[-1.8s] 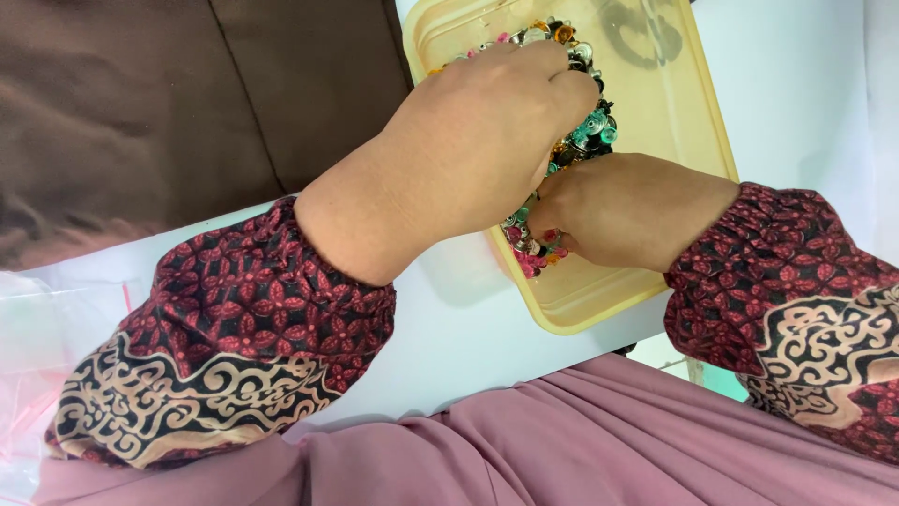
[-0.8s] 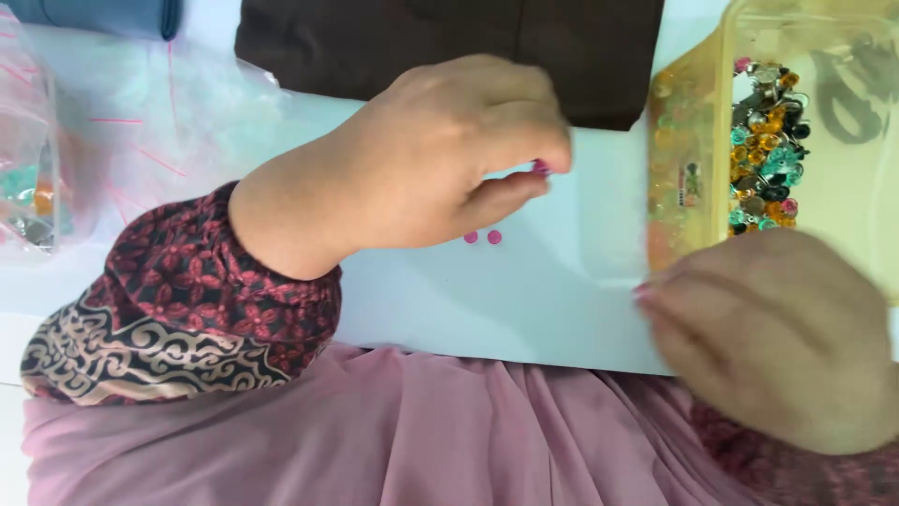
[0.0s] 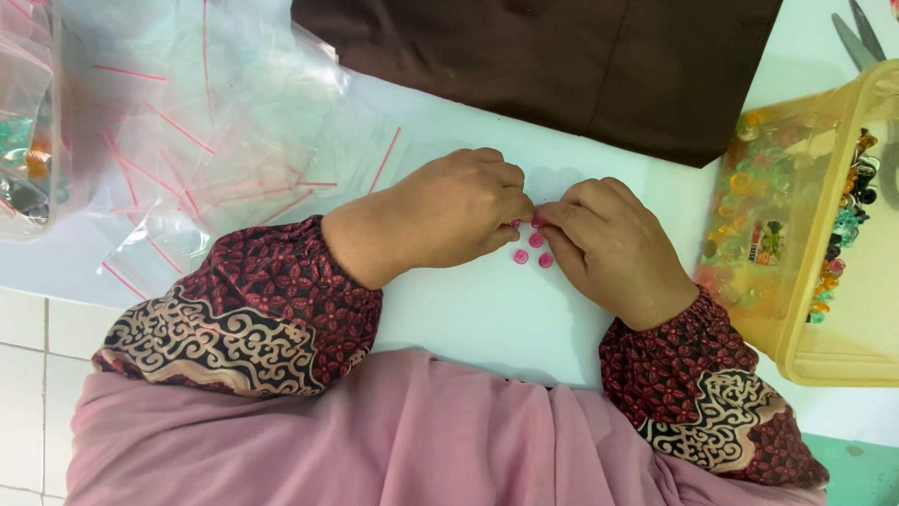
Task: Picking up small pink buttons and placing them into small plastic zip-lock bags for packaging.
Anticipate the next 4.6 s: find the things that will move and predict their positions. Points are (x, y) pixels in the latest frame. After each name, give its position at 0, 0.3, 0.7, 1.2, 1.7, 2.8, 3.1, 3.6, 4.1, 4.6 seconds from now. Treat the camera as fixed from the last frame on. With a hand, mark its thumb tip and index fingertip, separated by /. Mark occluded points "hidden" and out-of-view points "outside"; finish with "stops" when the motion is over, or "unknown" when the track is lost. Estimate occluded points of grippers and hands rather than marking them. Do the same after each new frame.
small clear zip-lock bag: (360, 152) (360, 152) (360, 152) (360, 152) (360, 152) (360, 152) (363, 145) (397, 219) (513, 184) (543, 128)
left hand: (514, 233)/(511, 221) (496, 239)/(507, 207) (476, 239)/(498, 218) (485, 240)/(489, 224) (467, 223)/(501, 229) (290, 384)/(301, 371) (277, 367)/(272, 331) (354, 301)/(341, 263) (478, 227)/(473, 214) (541, 134)/(543, 133)
right hand: (548, 219)/(542, 215) (553, 237)/(542, 219) (546, 259)/(528, 218) (545, 257)/(526, 218) (537, 264)/(524, 213) (385, 312)/(376, 300) (330, 227)/(330, 189) (387, 287)/(375, 275) (518, 248)/(501, 253) (582, 172)/(574, 157)

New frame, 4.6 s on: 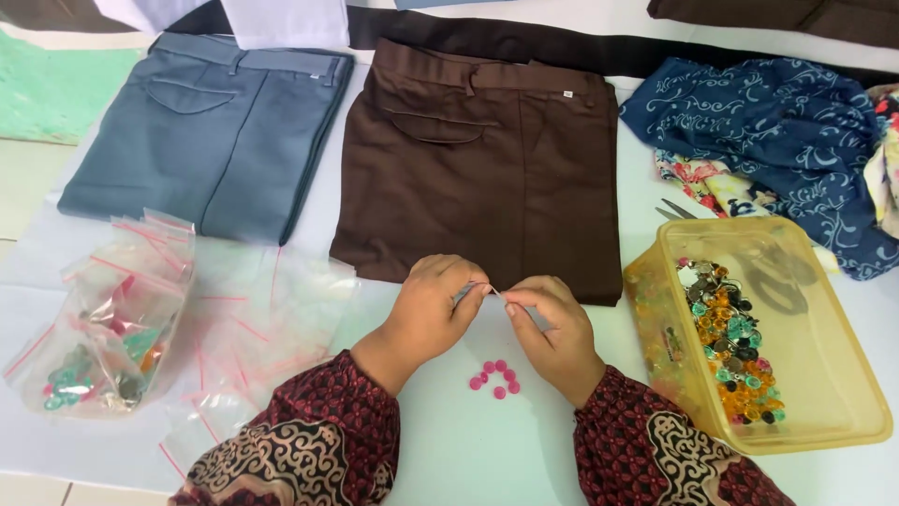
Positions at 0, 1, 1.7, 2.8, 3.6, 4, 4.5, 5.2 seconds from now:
small clear zip-lock bag: (493, 291) (476, 278) (474, 282) (518, 275) (483, 284) (481, 278) (485, 282) (489, 282)
left hand: (486, 289)/(486, 289) (507, 318)/(504, 309) (495, 312)/(494, 306) (494, 309)/(496, 310) (478, 314)/(471, 323) (489, 322)/(484, 331) (462, 270)/(462, 241) (496, 316)/(485, 251)
right hand: (512, 304)/(504, 295) (512, 305)/(514, 304) (504, 313)/(504, 307) (504, 315)/(502, 314) (512, 308)/(511, 308) (503, 312)/(503, 305) (509, 317)/(509, 314) (510, 302)/(511, 305)

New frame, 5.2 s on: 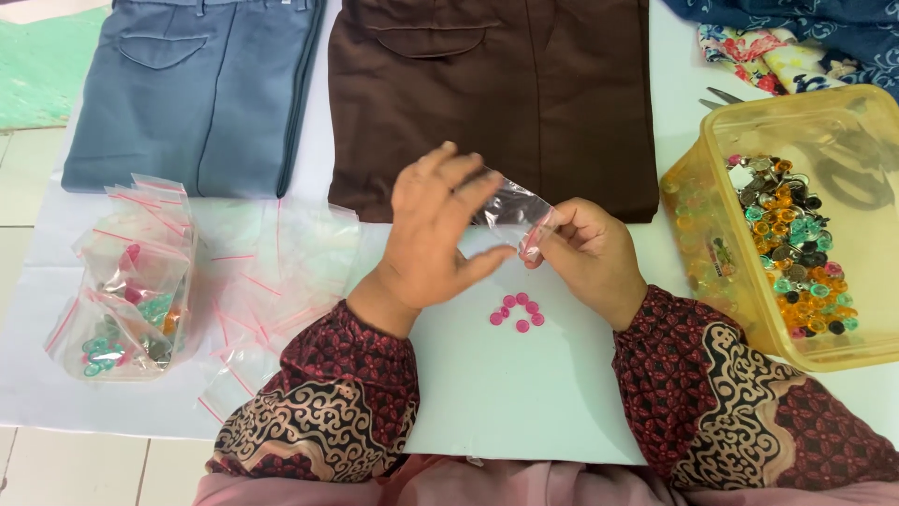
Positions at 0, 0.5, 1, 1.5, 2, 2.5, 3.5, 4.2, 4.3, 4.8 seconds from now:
small clear zip-lock bag: (508, 211) (527, 250) (512, 248) (473, 207) (481, 214) (510, 247) (451, 187) (449, 194) (421, 181) (449, 190)
small pink button: (508, 301) (508, 301) (508, 301) (508, 301) (509, 275) hidden hidden hidden hidden hidden
small pink button: (521, 298) (521, 298) (521, 298) (521, 298) (519, 275) (537, 242) hidden hidden hidden hidden
left hand: (515, 245)/(496, 172) (528, 269)/(543, 215) (533, 253)/(521, 215) (503, 224)/(480, 180) (506, 236)/(490, 185) (524, 278)/(525, 217) (481, 209)/(459, 160) (473, 205)/(450, 158) (427, 167)/(410, 139) (471, 200)/(449, 155)
right hand: (532, 230)/(534, 232) (525, 246)/(531, 248) (529, 238)/(535, 236) (512, 310)/(507, 301) (514, 278)/(503, 270) (533, 245)/(534, 227) (540, 313)/(554, 317) (536, 280)/(555, 277) (539, 314)/(570, 301) (592, 324)/(591, 323)

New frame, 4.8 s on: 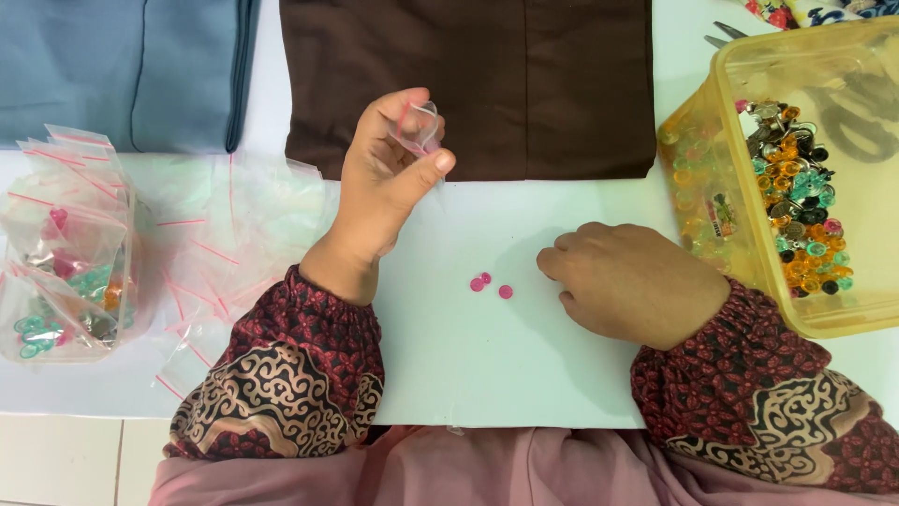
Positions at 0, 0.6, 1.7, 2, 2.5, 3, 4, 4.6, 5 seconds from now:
small clear zip-lock bag: (421, 141) (454, 162) (464, 176) (496, 223) (428, 168) (470, 204) (437, 159) (491, 224) (508, 215)
small pink button: (506, 291) (506, 291) (516, 243) (502, 227) hidden hidden hidden hidden hidden
left hand: (446, 152)/(420, 98) (490, 195)/(465, 125) (492, 214)/(479, 146) (521, 259)/(521, 197) (426, 158)/(446, 110) (496, 244)/(500, 170) (447, 181)/(461, 125) (531, 258)/(528, 194) (520, 243)/(525, 176)
right hand: (578, 288)/(577, 286) (549, 226)/(535, 232) (513, 254)/(525, 248) (526, 233)/(534, 204) (482, 291)/(464, 293) (513, 264)/(498, 263) (481, 286)/(472, 289) (547, 236)/(553, 222) (505, 234)/(514, 223)

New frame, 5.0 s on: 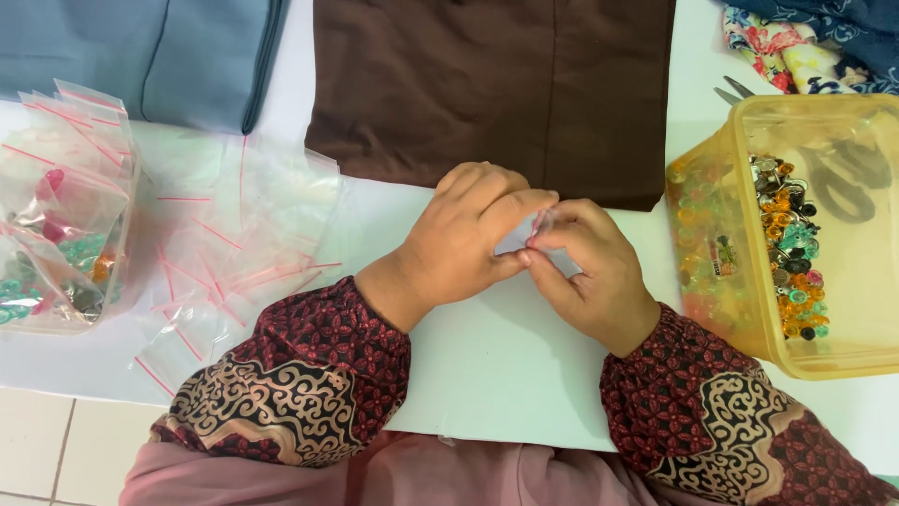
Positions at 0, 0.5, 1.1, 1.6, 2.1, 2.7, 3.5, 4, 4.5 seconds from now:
small clear zip-lock bag: (528, 232) (558, 187) (558, 193) (549, 202) (559, 190) (564, 187) (546, 178) (534, 209) (530, 211)
left hand: (533, 260)/(551, 196) (520, 225)/(523, 176) (521, 238)/(535, 203) (521, 246)/(527, 220) (517, 221)/(525, 214) (514, 202)/(527, 202) (520, 227)/(530, 206) (519, 207)/(526, 212) (508, 203)/(516, 216)
right hand: (525, 251)/(536, 241) (597, 206)/(598, 203) (596, 198)/(603, 189) (580, 207)/(597, 189) (585, 199)/(615, 163) (538, 231)/(553, 191) (549, 220)/(555, 190) (576, 204)/(573, 199) (573, 209)/(577, 211)

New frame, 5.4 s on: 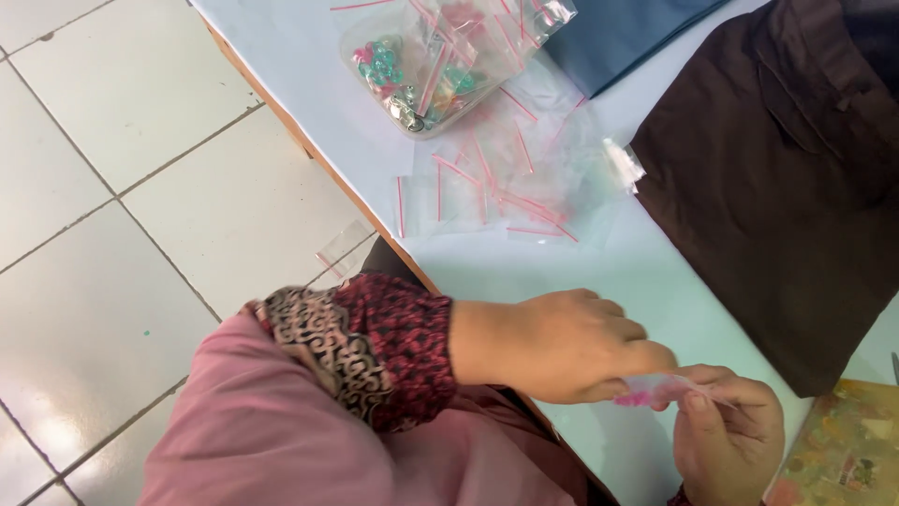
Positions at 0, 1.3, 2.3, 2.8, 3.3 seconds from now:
small clear zip-lock bag: (663, 391) (440, 84) (440, 84) hidden hidden
left hand: (632, 392)/(665, 368) (396, 155)/(408, 124) outside outside outside
right hand: (693, 393)/(705, 394) (426, 172)/(427, 164) outside outside unknown

